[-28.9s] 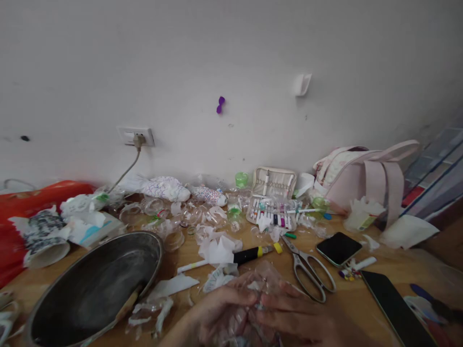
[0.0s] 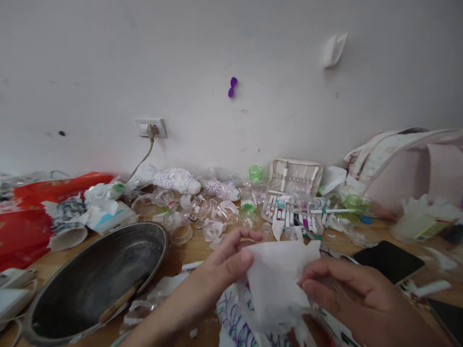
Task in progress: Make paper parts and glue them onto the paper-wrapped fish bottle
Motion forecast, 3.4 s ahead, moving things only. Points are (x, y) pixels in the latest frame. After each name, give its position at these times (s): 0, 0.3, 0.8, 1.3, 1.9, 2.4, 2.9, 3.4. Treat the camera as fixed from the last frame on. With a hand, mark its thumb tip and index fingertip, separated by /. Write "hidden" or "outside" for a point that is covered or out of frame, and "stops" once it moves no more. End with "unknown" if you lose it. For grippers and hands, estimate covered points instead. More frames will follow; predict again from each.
white tissue sheet: (279, 280) (274, 284) (278, 315) (288, 317) (281, 295) (287, 309) (286, 305) (284, 310)
left hand: (262, 258)/(262, 247) (270, 273)/(262, 249) (278, 301)/(284, 265) (272, 326)/(278, 270) (275, 275)/(268, 260) (271, 287)/(269, 291) (270, 273)/(271, 285) (290, 281)/(277, 283)

